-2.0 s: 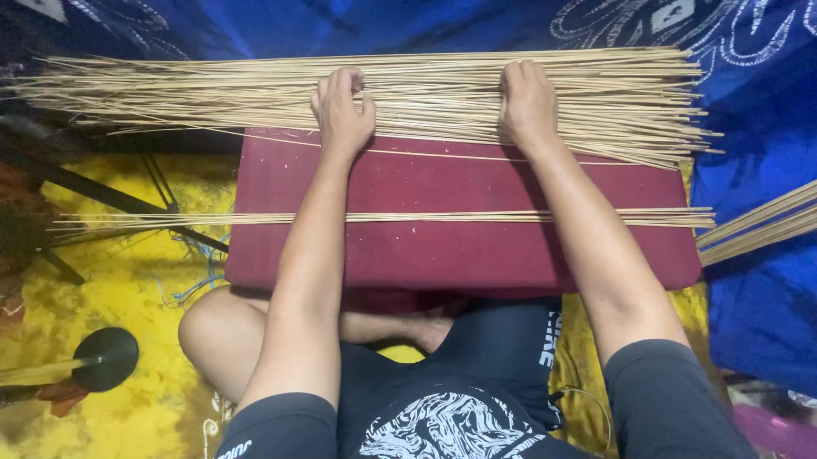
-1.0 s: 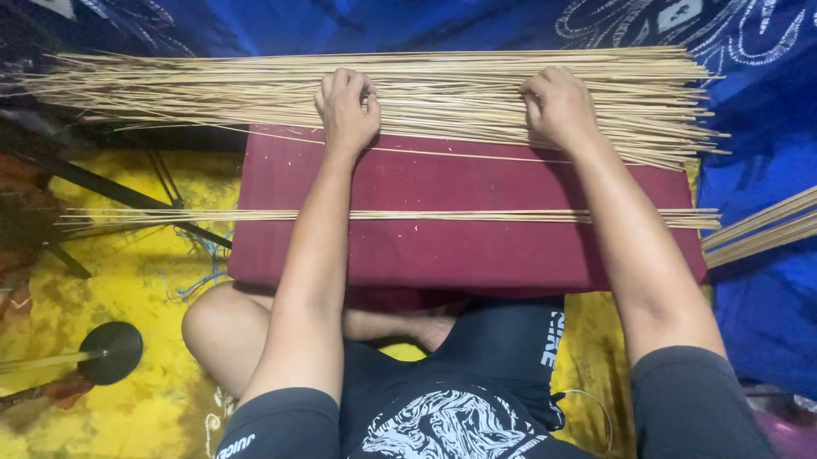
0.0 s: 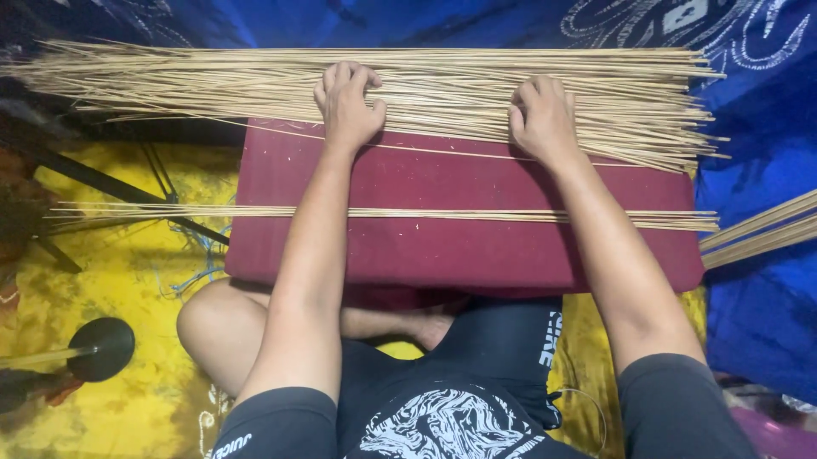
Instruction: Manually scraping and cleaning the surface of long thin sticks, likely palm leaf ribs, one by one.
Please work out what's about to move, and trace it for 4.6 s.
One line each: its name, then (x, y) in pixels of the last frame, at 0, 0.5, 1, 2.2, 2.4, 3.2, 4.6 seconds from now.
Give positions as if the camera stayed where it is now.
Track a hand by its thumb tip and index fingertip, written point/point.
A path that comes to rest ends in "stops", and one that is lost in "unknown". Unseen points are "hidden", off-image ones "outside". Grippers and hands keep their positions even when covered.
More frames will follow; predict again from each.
long thin palm leaf rib: hidden hidden hidden (508, 150) (423, 198) (316, 271) (304, 267)
left hand: (377, 103)/(375, 87) (380, 102)/(382, 77) (405, 139)/(398, 132) (444, 166)/(443, 130) (425, 203)/(432, 186) (425, 275)/(437, 269) (392, 282)/(400, 276)
right hand: (515, 110)/(517, 101) (514, 109)/(514, 98) (511, 111)/(515, 102) (639, 201)/(627, 190) (620, 251)/(613, 242) (503, 276)/(497, 271) (412, 278)/(406, 278)

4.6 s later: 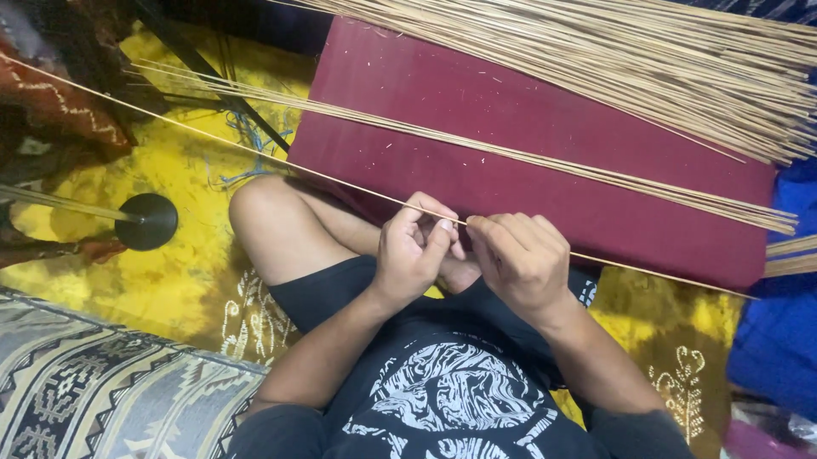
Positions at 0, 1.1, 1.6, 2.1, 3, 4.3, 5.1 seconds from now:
long thin palm leaf rib: (364, 190) (363, 179) (369, 182) (351, 180) (341, 165) (338, 178) (347, 180)
left hand: (449, 224)/(458, 220) (435, 212)/(442, 209) (437, 210)/(444, 201) (437, 215)/(441, 206) (424, 209)/(436, 215) (359, 185)/(369, 180) (419, 200)/(421, 191)
right hand: (473, 222)/(468, 221) (455, 218)/(450, 217) (460, 209)/(458, 214) (457, 211)/(456, 211) (458, 216)/(454, 212) (514, 237)/(511, 233) (475, 213)/(479, 207)

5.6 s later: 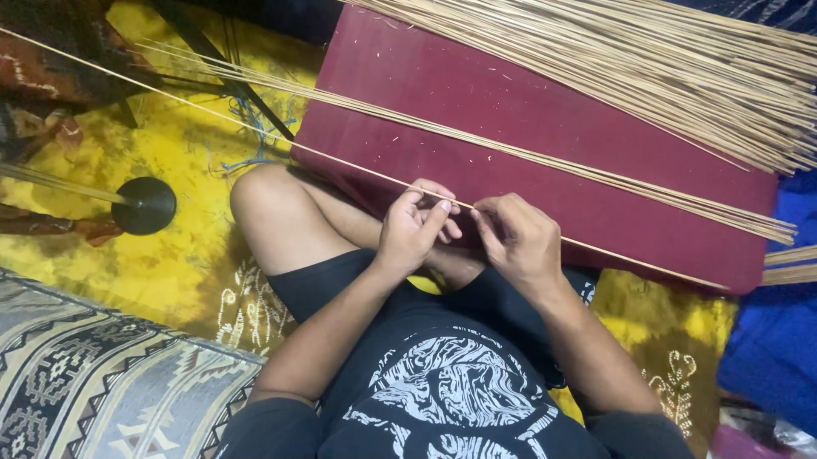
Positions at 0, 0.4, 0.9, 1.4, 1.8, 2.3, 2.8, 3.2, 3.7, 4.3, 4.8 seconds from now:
long thin palm leaf rib: (354, 166) (359, 168) (356, 163) (343, 147) (340, 153) (340, 156) (357, 158) (344, 156) (346, 159) (377, 172) (382, 175)
left hand: (445, 204)/(452, 197) (420, 192)/(426, 183) (373, 166)/(383, 164) (369, 156)/(375, 152) (394, 168)/(398, 163) (397, 171)/(404, 168) (458, 199)/(466, 194) (449, 195)/(466, 194) (431, 195)/(446, 188) stops
right hand: (477, 214)/(474, 209) (479, 210)/(476, 207) (527, 204)/(522, 199) (564, 221)/(557, 218) (561, 219)/(553, 220) (547, 220)/(541, 216) (489, 216)/(484, 210) (492, 216)/(485, 213) (493, 219)/(488, 214) stops

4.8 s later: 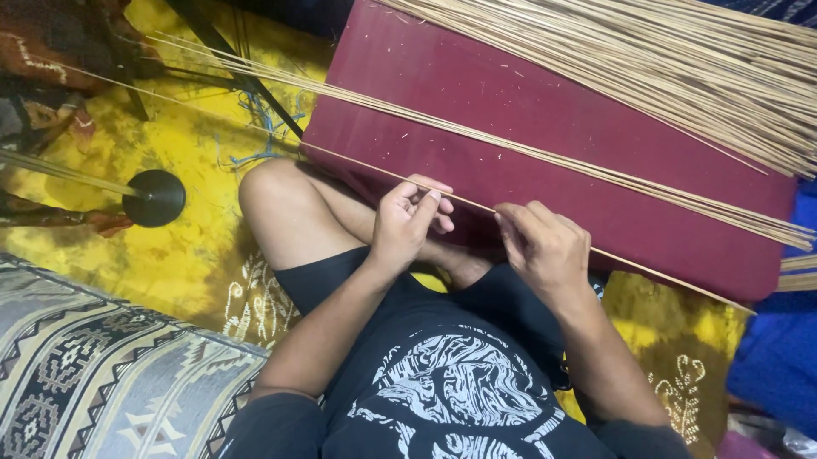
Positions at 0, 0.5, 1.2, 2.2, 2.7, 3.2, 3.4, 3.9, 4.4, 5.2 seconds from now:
long thin palm leaf rib: (389, 173) (392, 174) (369, 140) (334, 151) (344, 150) (350, 185) (363, 172) (441, 178) (459, 198) (486, 213)
left hand: (435, 193)/(449, 190) (429, 190)/(437, 188) (445, 198)/(448, 186) (443, 196)/(447, 192) (444, 194)/(440, 189) (456, 200)/(472, 200) (449, 189)/(468, 191) (405, 168)/(420, 166) (424, 177)/(440, 185) (236, 106)/(258, 98)
right hand: (503, 216)/(499, 211) (491, 210)/(489, 210) (503, 214)/(495, 210) (500, 220)/(493, 219) (509, 216)/(502, 214) (520, 217)/(504, 211) (514, 220)/(500, 209) (582, 216)/(578, 203) (530, 218)/(515, 213) (565, 230)/(548, 228)

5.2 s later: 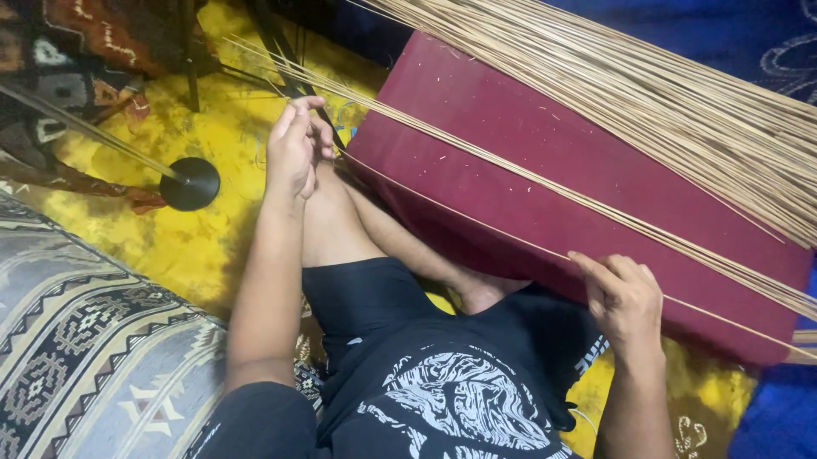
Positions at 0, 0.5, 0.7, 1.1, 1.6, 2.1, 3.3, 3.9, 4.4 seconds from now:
long thin palm leaf rib: (517, 238) (513, 238) (513, 238) (514, 236) (513, 237) (513, 230) (495, 239) (456, 201) (423, 183)
left hand: (298, 105)/(318, 100) (275, 102)/(296, 87) (274, 101)/(294, 86) (265, 97)/(284, 89) (264, 93)/(283, 88) (361, 135)/(372, 117) (436, 199)/(451, 204) (426, 180)/(433, 182) (418, 179)/(425, 180)
right hand: (591, 267)/(574, 262) (593, 269)/(575, 254) (590, 271)/(575, 254) (593, 268)/(574, 252) (588, 267)/(572, 253) (573, 259)/(561, 254) (542, 254)/(529, 251) (537, 254)/(531, 248) (554, 259)/(545, 257)

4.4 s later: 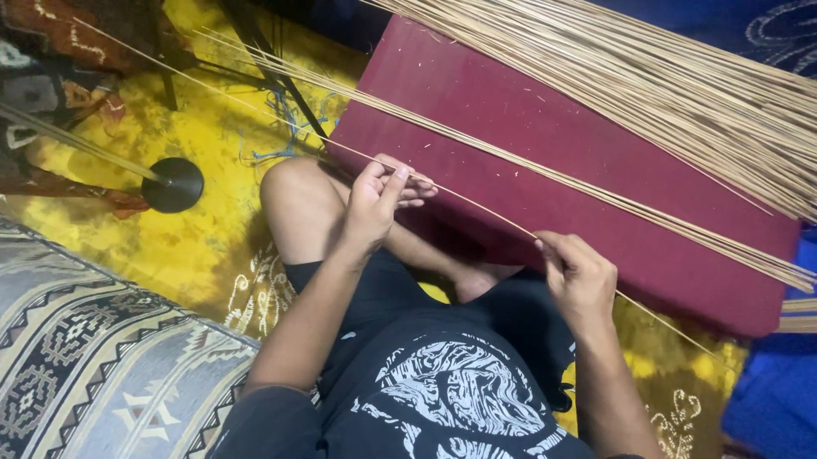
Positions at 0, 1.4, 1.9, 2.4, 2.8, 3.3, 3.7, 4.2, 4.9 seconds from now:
long thin palm leaf rib: (406, 173) (360, 129) (357, 121) (353, 128) (348, 128) (345, 135) (344, 131) (338, 132) (353, 86)
left hand: (401, 169)/(409, 170) (484, 175)/(494, 178) (465, 159)/(475, 164) (463, 161)/(474, 164) (477, 167)/(489, 172) (484, 174)/(496, 178) (487, 183)/(497, 187) (490, 184)/(503, 187) (488, 153)/(500, 157)
right hand: (543, 243)/(534, 242) (596, 226)/(594, 220) (621, 230)/(626, 223) (620, 222)/(623, 220) (607, 222)/(606, 221) (611, 226)/(608, 226) (584, 227)/(577, 225) (579, 227)/(576, 227) (566, 199)/(566, 200)

